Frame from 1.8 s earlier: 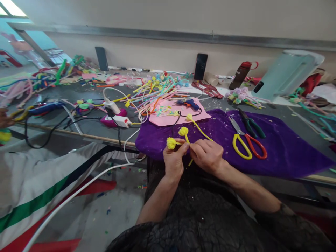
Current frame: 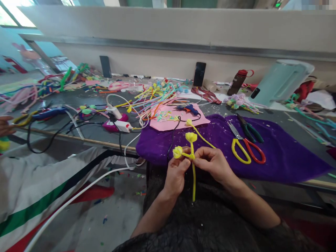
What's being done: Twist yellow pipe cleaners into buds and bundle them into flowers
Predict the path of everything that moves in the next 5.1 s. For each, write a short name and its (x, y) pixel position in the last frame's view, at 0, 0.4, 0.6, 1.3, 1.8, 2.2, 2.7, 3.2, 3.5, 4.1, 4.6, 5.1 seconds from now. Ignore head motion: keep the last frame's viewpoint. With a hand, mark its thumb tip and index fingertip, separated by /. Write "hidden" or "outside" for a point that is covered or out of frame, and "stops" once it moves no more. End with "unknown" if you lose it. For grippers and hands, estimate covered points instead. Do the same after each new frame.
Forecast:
yellow pipe cleaner sprig with two buds: (192, 157) (193, 168) (192, 169) (187, 155) (191, 166) (188, 159) (192, 162) (191, 169) (188, 162) (192, 160) (190, 168) (188, 155)
left hand: (189, 160)/(187, 151) (194, 171)/(194, 166) (193, 174)/(192, 168) (189, 158)/(186, 154) (191, 172)/(192, 166) (189, 160)/(187, 155) (186, 164)/(191, 153) (190, 173)/(188, 168) (189, 161)/(186, 157) (188, 164)/(189, 156) (189, 169)/(187, 166) (189, 158)/(186, 154)
right hand: (193, 162)/(195, 163) (196, 173)/(198, 174) (195, 174)/(198, 175) (193, 161)/(192, 164) (193, 170)/(197, 172) (191, 164)/(192, 166) (194, 165)/(198, 170) (193, 172)/(195, 176) (190, 165)/(193, 170) (195, 165)/(197, 168) (192, 171)/(194, 174) (192, 164)/(192, 167)

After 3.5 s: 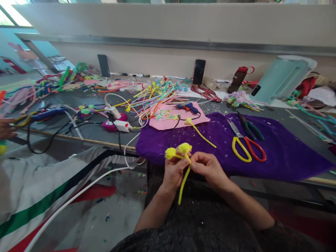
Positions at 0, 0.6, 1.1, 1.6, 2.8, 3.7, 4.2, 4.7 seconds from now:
yellow pipe cleaner sprig with two buds: (188, 160) (192, 159) (190, 167) (188, 153) (187, 161) (192, 171) (188, 152) (192, 165)
left hand: (189, 160)/(186, 156) (188, 163)/(189, 155) (189, 168)/(187, 164) (189, 157)/(186, 152) (189, 163)/(186, 158) (192, 171)/(191, 166) (189, 158)/(186, 151) (190, 168)/(194, 162)
right hand: (190, 164)/(193, 169) (195, 164)/(198, 167) (192, 169)/(194, 173) (192, 162)/(192, 166) (191, 167)/(192, 170) (193, 171)/(194, 175) (192, 162)/(192, 164) (195, 169)/(196, 174)

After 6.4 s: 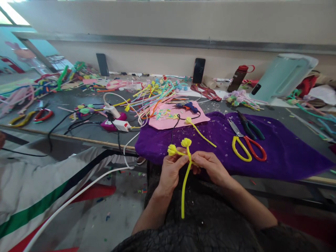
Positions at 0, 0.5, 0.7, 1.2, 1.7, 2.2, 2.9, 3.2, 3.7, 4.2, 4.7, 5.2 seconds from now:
yellow pipe cleaner sprig with two buds: (189, 158) (190, 159) (190, 159) (189, 160) (187, 159) (186, 158) (189, 166) (189, 168) (186, 161) (188, 159) (188, 158) (185, 156)
left hand: (188, 157)/(188, 154) (189, 160)/(186, 156) (188, 160)/(186, 157) (189, 161)/(187, 157) (187, 159)/(186, 157) (185, 157)/(185, 155) (189, 167)/(192, 165) (188, 166)/(187, 163) (189, 163)/(183, 163) (184, 159)/(187, 154) (189, 160)/(187, 155) (185, 157)/(183, 154)
right hand: (194, 158)/(191, 165) (192, 162)/(191, 167) (192, 162)/(190, 167) (190, 165)/(191, 169) (189, 164)/(189, 168) (189, 163)/(186, 166) (193, 171)/(190, 177) (191, 170)/(191, 175) (189, 168)/(192, 174) (190, 167)/(193, 173) (191, 167)/(193, 171) (194, 165)/(192, 156)

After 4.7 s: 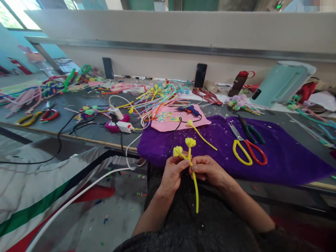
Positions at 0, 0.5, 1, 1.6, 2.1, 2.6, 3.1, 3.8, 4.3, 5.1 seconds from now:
yellow pipe cleaner sprig with two buds: (190, 160) (186, 158) (188, 158) (189, 160) (189, 161) (189, 161) (190, 162) (190, 162) (189, 166) (180, 158)
yellow pipe cleaner stem with one bud: (200, 135) (200, 135) (200, 135) (200, 135) (200, 135) (198, 144) (199, 144) (200, 135) stops
left hand: (190, 162)/(188, 157) (187, 159)/(184, 156) (189, 159)/(186, 157) (192, 163)/(189, 158) (191, 164)/(187, 159) (191, 163)/(188, 159) (192, 164)/(189, 161) (194, 165)/(192, 162) (193, 170)/(190, 165) (181, 158)/(180, 157)
right hand: (192, 169)/(194, 173) (195, 167)/(193, 158) (195, 165)/(191, 166) (193, 164)/(195, 166) (193, 168)/(193, 170) (193, 169)/(193, 171) (196, 169)/(194, 171) (195, 168)/(193, 170) (194, 169)/(194, 172) (194, 132)/(197, 129)

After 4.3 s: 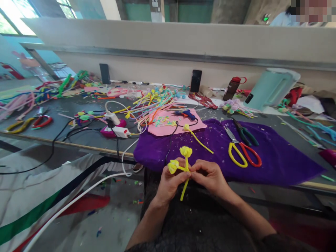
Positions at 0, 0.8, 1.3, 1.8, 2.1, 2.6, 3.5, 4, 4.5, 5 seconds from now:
yellow pipe cleaner sprig with two buds: (186, 170) (177, 163) (179, 163) (177, 162) (176, 162) (176, 160) (177, 162) (178, 162) stops
yellow pipe cleaner stem with one bud: (196, 139) (196, 138) (197, 140) (199, 141) (197, 141) (190, 182) (185, 166) stops
left hand: (190, 174)/(188, 169) (179, 163)/(177, 161) (180, 162)/(180, 161) (178, 162)/(178, 160) (177, 162)/(178, 161) (177, 161)/(176, 158) (180, 162)/(177, 158) (181, 163)/(178, 160) (183, 164)/(181, 161) (184, 165)/(182, 162)
right hand: (191, 174)/(191, 177) (192, 136)/(194, 133) (190, 134)/(192, 134) (195, 134)/(195, 137) (193, 136)/(196, 138) (194, 178)/(194, 178) (188, 164)/(190, 166) (188, 164)/(186, 163) stops

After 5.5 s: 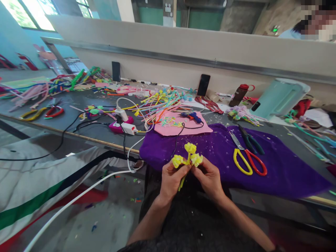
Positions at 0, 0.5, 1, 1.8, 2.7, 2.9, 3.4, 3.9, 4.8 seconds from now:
yellow pipe cleaner sprig with two buds: (187, 163) (187, 170) (185, 174) (186, 172) (192, 166) (191, 166) (190, 166) (189, 166) (181, 163)
yellow pipe cleaner stem with one bud: (192, 167) (191, 174) (191, 181) (190, 178) (196, 170) (195, 171) (193, 171) (194, 170) (207, 165)
left hand: (190, 167)/(188, 163) (190, 172)/(189, 170) (190, 178)/(189, 175) (191, 175)/(189, 173) (194, 172)/(192, 170) (193, 170)/(191, 169) (192, 169)/(189, 168) (193, 170)/(191, 169) (185, 166)/(184, 165)
right hand: (193, 168)/(194, 171) (193, 173)/(192, 176) (193, 180)/(190, 181) (192, 178)/(192, 180) (196, 170)/(196, 168) (195, 170)/(195, 169) (194, 171)/(194, 171) (195, 171)/(194, 169) (209, 159)/(208, 157)

